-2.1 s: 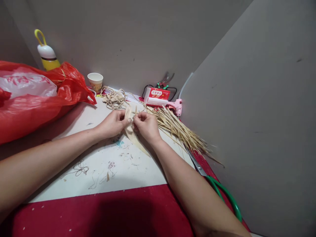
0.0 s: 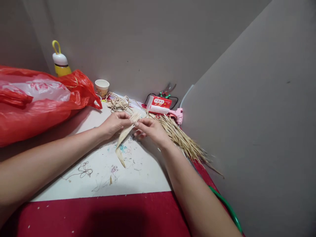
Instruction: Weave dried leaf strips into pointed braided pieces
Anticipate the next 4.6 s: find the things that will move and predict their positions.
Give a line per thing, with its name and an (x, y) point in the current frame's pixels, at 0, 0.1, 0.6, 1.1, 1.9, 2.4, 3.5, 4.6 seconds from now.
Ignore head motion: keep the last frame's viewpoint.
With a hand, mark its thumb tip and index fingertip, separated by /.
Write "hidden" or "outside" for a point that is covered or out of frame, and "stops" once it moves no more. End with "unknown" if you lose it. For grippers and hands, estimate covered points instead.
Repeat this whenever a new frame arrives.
wide dried leaf: (124, 134) (125, 134) (125, 137) (126, 138) (119, 129) (121, 133) (126, 140) (132, 136)
thin leaf strip: hidden hidden hidden hidden (190, 95) (180, 121) hidden hidden
left hand: (135, 123)/(131, 122) (135, 124)/(131, 123) (136, 126)/(133, 127) (135, 122)/(131, 123) (125, 112)/(123, 114) (132, 119)/(129, 118) (134, 128)/(131, 130) (133, 121)/(130, 121)
right hand: (133, 123)/(136, 126) (133, 124)/(136, 127) (133, 125)/(138, 129) (133, 124)/(136, 127) (182, 101)/(186, 107) (179, 116)/(180, 118) (132, 126)/(136, 129) (134, 123)/(137, 125)

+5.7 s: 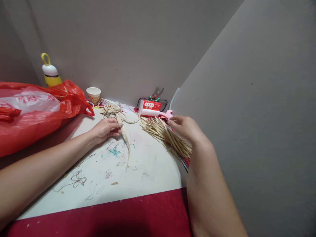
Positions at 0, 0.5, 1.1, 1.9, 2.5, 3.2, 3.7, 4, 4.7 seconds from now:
wide dried leaf: (125, 138) (126, 147) (124, 144) (122, 135) (121, 132) (127, 148) (127, 145) (128, 148) (125, 147)
thin leaf strip: hidden hidden hidden (130, 137) (300, 126) hidden hidden hidden hidden
left hand: (124, 126)/(121, 126) (130, 136)/(123, 132) (126, 134)/(122, 132) (121, 123)/(116, 122) (117, 120)/(113, 120) (127, 128)/(123, 127) (126, 130)/(122, 131) stops
right hand: (168, 123)/(167, 123) (123, 131)/(127, 132) (124, 133)/(128, 136) (138, 119)/(141, 122) (283, 93)/(279, 92) (122, 135)/(126, 139) (125, 135)/(126, 137) (122, 131)/(126, 137) (123, 131)/(127, 133)

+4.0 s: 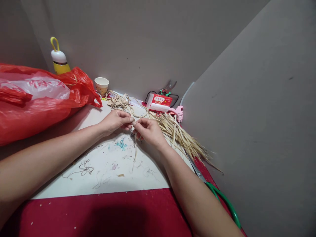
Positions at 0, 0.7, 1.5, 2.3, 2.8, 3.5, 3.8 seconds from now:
wide dried leaf: (135, 141) (133, 140) (130, 136) (131, 135) (129, 132) (135, 122) (135, 115)
thin leaf strip: hidden hidden hidden hidden hidden (150, 114) (193, 108)
left hand: (135, 121)/(132, 124) (134, 122)/(132, 122) (134, 126)/(133, 126) (134, 125)/(134, 125) (133, 119)/(131, 117) (139, 121)/(134, 120) (137, 118)/(134, 118)
right hand: (131, 123)/(134, 129) (132, 123)/(135, 126) (133, 124)/(136, 125) (134, 124)/(137, 125) (137, 121)/(140, 122) (157, 109)/(160, 110) (194, 104)/(199, 101)

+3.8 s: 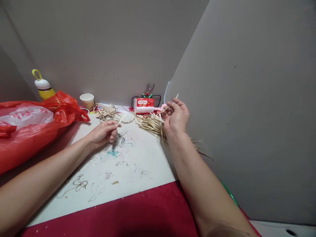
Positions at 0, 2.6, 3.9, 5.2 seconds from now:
red plastic bag: (35, 130) (35, 130) outside hidden
left hand: (121, 127)/(118, 127) (123, 142)/(129, 131) unknown
right hand: (167, 104)/(171, 101) (163, 131)/(160, 115) (32, 131)/(25, 135) unknown

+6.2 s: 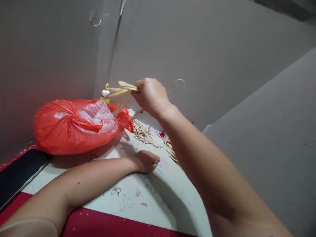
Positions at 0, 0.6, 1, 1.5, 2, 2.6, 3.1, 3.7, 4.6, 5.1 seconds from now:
bunch of dried leaves: (126, 88) (149, 153) (146, 155) (172, 162) stops
split dried leaf: hidden hidden hidden (160, 157) (158, 157) (164, 140) (162, 152) (156, 158) (150, 150) (157, 153)
thin leaf strip: hidden (148, 177) (143, 177) (140, 178) (214, 144) hidden hidden hidden hidden hidden
thin leaf strip: hidden hidden hidden hidden hidden hidden hidden hidden (168, 170) (174, 179)
left hand: (156, 164)/(159, 165) (150, 137)/(151, 136) (152, 131)/(155, 130) (157, 148)/(159, 147) (151, 154)/(150, 155) (159, 142)/(155, 142) (164, 148)/(159, 145) (168, 151)/(164, 154) (156, 142)/(154, 142) (174, 156)/(167, 156)
right hand: (134, 92)/(133, 96) (160, 161)/(158, 160) (157, 160)/(153, 144) (151, 171)/(149, 175) (222, 158)/(221, 159) (182, 149)/(179, 155) (168, 151)/(166, 153) (162, 154)/(161, 156) (172, 157)/(170, 159) (173, 154)/(172, 156)

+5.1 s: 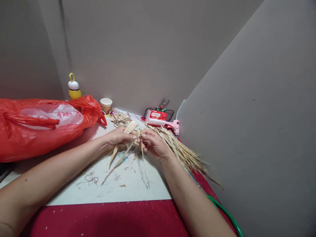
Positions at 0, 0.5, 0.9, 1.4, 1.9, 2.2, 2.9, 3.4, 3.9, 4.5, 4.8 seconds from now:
split dried leaf: (126, 138) (127, 138) (129, 137) (129, 139) (129, 141) (130, 138) (125, 130) (123, 127) (128, 131) (131, 136) (131, 137)
thin leaf strip: (143, 158) (206, 154) hidden hidden hidden hidden hidden hidden hidden hidden hidden
thin leaf strip: hidden hidden hidden hidden hidden hidden (150, 132) (246, 139) hidden hidden hidden
left hand: (140, 137)/(138, 138) (138, 135)/(130, 135) (138, 139)/(134, 136) (138, 138)/(135, 136) (137, 141)/(135, 141) (137, 140)/(135, 140) (136, 130)/(132, 132) (133, 127)/(127, 128) (136, 133)/(133, 132) (139, 138)/(137, 136) (139, 138)/(135, 138)
right hand: (140, 135)/(141, 138) (192, 125)/(193, 126) (179, 136)/(177, 136) (138, 137)/(139, 139) (136, 140)/(139, 142) (136, 139)/(139, 140) (156, 125)/(158, 128) (251, 114)/(261, 117) (170, 130)/(169, 130) (137, 138)/(140, 140) (137, 140)/(139, 141)

